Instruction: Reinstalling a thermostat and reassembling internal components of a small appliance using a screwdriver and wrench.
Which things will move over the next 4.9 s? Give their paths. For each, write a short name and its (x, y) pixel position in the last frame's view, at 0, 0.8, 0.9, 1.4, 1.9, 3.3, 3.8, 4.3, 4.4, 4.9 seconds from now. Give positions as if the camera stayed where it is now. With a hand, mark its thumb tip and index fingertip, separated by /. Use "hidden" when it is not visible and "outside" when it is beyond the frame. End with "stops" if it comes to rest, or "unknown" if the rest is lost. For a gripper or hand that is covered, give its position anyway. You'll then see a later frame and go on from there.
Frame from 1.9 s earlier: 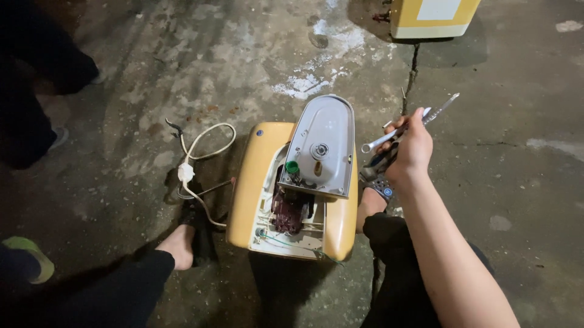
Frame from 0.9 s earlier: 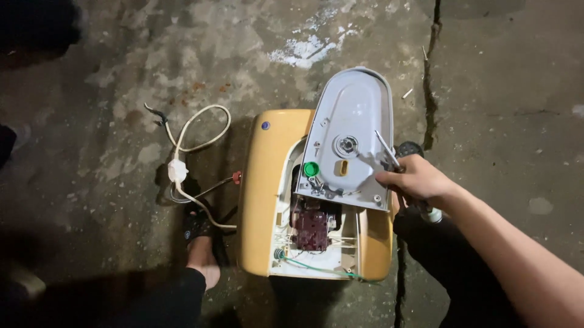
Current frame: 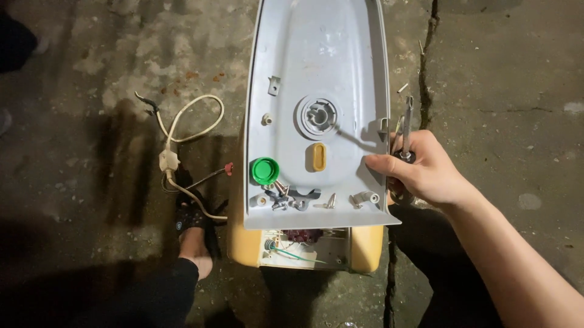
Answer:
grey plastic cover with small parts: (318, 113) (325, 101) (324, 101) (294, 104) (317, 98) (412, 71) (406, 71) stops
grey and blue screwdriver: (405, 159) (396, 145) (395, 143) (364, 140) (383, 136) (452, 121) stops
small dark metal bracket: (304, 194) (304, 170) (303, 169) hidden hidden (298, 203) hidden hidden hidden hidden
left hand: (197, 231)/(202, 231) (193, 226)/(197, 225) (193, 227)/(192, 226) (308, 236)/(310, 210) (296, 185)/(289, 168) (294, 203)/(292, 193) (295, 199)/(302, 195) (289, 205)/(297, 202) (290, 201)/(300, 201) (288, 203)/(298, 205)
right hand: (368, 162)/(389, 183) (368, 147)/(378, 159) (365, 144)/(376, 157) (338, 147)/(352, 163) (352, 138)/(361, 152) (427, 107)/(427, 121) (423, 108)/(422, 120) stops

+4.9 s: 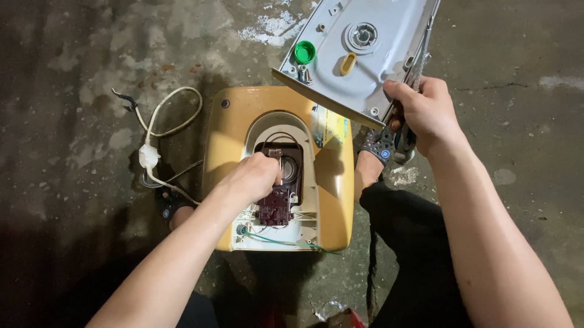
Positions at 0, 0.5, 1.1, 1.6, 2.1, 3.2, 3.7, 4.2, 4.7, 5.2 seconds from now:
grey plastic cover with small parts: (361, 44) (361, 46) (394, 59) (396, 68) (396, 69) (383, 64) (350, 74) (352, 73) (354, 70) (354, 66)
grey and blue screwdriver: (414, 93) (415, 99) (434, 121) (433, 132) (435, 134) (423, 126) (399, 131) (401, 129) stops
left hand: (269, 186)/(279, 188) (263, 185)/(279, 181) (284, 244)/(293, 227) (289, 238)/(293, 224) (292, 235)/(296, 226) (272, 185)/(274, 184) (268, 184)/(276, 184) (262, 193)/(273, 184) (250, 191)/(273, 184) (252, 192)/(274, 187)
right hand: (389, 84)/(390, 98) (391, 85)/(392, 99) (424, 89)/(420, 97) (424, 97)/(427, 95) (424, 97)/(418, 101) (412, 94)/(409, 103) (379, 110)/(380, 122) (383, 107)/(383, 118) (385, 104)/(385, 115) (385, 103)/(386, 114)

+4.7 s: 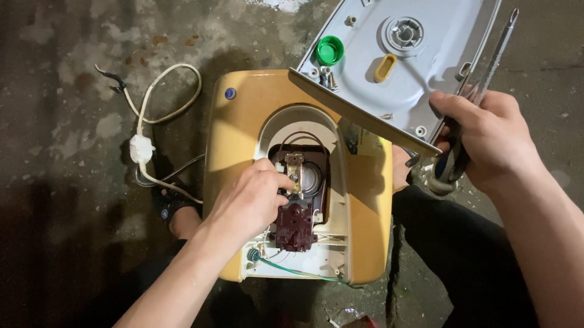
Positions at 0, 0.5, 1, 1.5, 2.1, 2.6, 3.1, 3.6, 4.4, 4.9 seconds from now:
grey plastic cover with small parts: (402, 44) (405, 38) (406, 37) (406, 34) (417, 19) (421, 16) (420, 16) (421, 14) (313, 105) (310, 109)
grey and blue screwdriver: (464, 129) (467, 127) (467, 125) (468, 124) (468, 120) (471, 119) (471, 118) (472, 117) (375, 138) (396, 119)
left hand: (261, 201)/(288, 190) (264, 202)/(289, 194) (272, 203)/(290, 189) (282, 189)/(293, 185) (286, 192)/(283, 197) (281, 186)/(286, 185) (282, 195)/(288, 186) (263, 196)/(287, 176) (263, 160)/(261, 138) (261, 147)/(249, 135)
right hand: (443, 95)/(441, 109) (445, 93)/(442, 108) (445, 92)/(444, 107) (445, 91)/(442, 105) (447, 86)/(441, 101) (451, 84)/(445, 100) (450, 83)/(445, 99) (452, 83)/(447, 98) (348, 153)/(367, 151) (375, 123)/(377, 130)

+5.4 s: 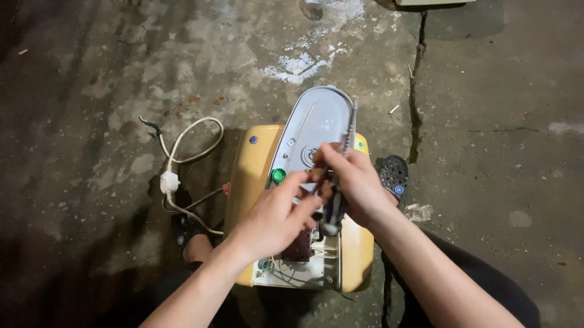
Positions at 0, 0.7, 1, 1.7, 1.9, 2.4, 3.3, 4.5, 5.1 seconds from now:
grey and blue screwdriver: (339, 182) (316, 178) (311, 173) (310, 179) (309, 173) (323, 200) (328, 225) (323, 221) (325, 213)
steel wrench: (325, 180) (226, 154) (240, 170) (252, 174) (236, 162) (264, 176) (251, 150) (250, 148) (257, 160)
small screw: hidden hidden hidden hidden hidden (290, 180) (274, 164) (266, 166) (266, 178)
left hand: (313, 199)/(315, 181) (246, 182)/(246, 174) (253, 200)/(253, 193) (258, 206)/(260, 196) (251, 189)/(251, 187) (298, 191)/(286, 178) (269, 166)/(273, 166) (260, 167)/(267, 167) (258, 179)/(262, 179)
right hand: (327, 145)/(319, 159) (310, 187)/(307, 186) (308, 190)/(310, 184) (304, 188)/(316, 179) (303, 180)/(314, 177) (295, 173)/(298, 182) (311, 189)/(309, 229) (304, 191)/(303, 229) (302, 193)/(307, 222)

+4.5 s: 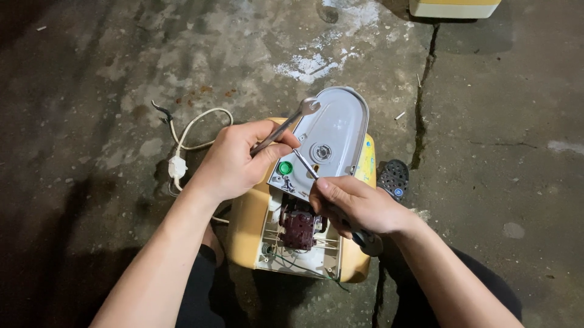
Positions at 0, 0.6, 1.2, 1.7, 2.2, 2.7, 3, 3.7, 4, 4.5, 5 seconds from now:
grey plastic cover with small parts: (323, 149) (323, 149) (323, 149) (323, 149) (323, 149) (323, 149) (325, 150) (367, 121) (454, 97) (476, 217) (470, 237)
grey and blue screwdriver: (339, 208) (341, 201) (371, 182) (389, 152) (352, 163) (274, 177) (235, 165) (226, 144) (234, 139) (259, 141) (260, 147)
steel wrench: (284, 128) (288, 140) (272, 113) (310, 139) (308, 151) (308, 151) (308, 151) (399, 112) (426, 101) (457, 213) (448, 234)
small screw: (293, 149) (292, 161) (360, 107) (412, 67) (388, 72) (353, 79) (318, 86) (362, 100) (371, 102) (376, 138) (350, 176)
left hand: (287, 149)/(294, 150) (283, 161)/(288, 161) (279, 125)/(283, 130) (300, 162)/(301, 145) (319, 177)/(348, 150) (288, 186)/(285, 179) (246, 187)/(228, 163) (209, 164)/(196, 136) (212, 157)/(201, 127) (236, 145)/(236, 121) (248, 143)/(231, 123)
right hand: (323, 177)/(319, 214) (321, 180)/(321, 209) (349, 151)/(343, 183) (401, 113)/(375, 136) (385, 123)/(360, 129) (344, 141)/(354, 138) (304, 212)/(316, 187) (360, 163)/(361, 158) (432, 146)/(435, 138) (458, 252)/(455, 244) (442, 291)/(447, 281)

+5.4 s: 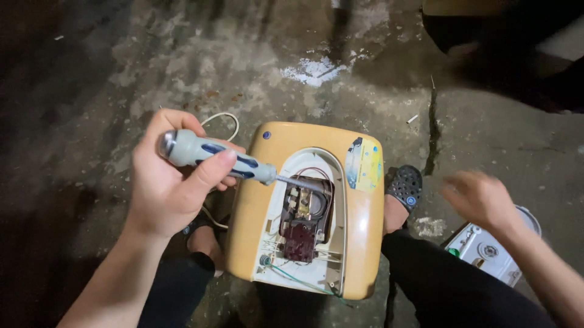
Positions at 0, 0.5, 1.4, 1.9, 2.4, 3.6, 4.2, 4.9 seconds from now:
grey and blue screwdriver: (235, 164) (207, 158) (202, 157) (172, 162) (175, 165) (200, 165) (201, 171) (193, 170)
small screw: hidden hidden (306, 178) (282, 175) (285, 183) (305, 183) (307, 192) (300, 190)
left hand: (228, 161)/(200, 139) (194, 151)/(167, 137) (184, 147)/(161, 134) (149, 154)/(124, 139) (157, 155)/(134, 141) (183, 154)/(159, 142) (185, 161)/(163, 146) (175, 161)/(152, 145)
right hand: (447, 192)/(449, 178) (305, 265)/(316, 215) (297, 225)/(309, 199) (312, 205)/(316, 201) (306, 205)/(302, 200) (319, 215)/(314, 209) (302, 208)/(304, 198) (312, 200)/(315, 204)

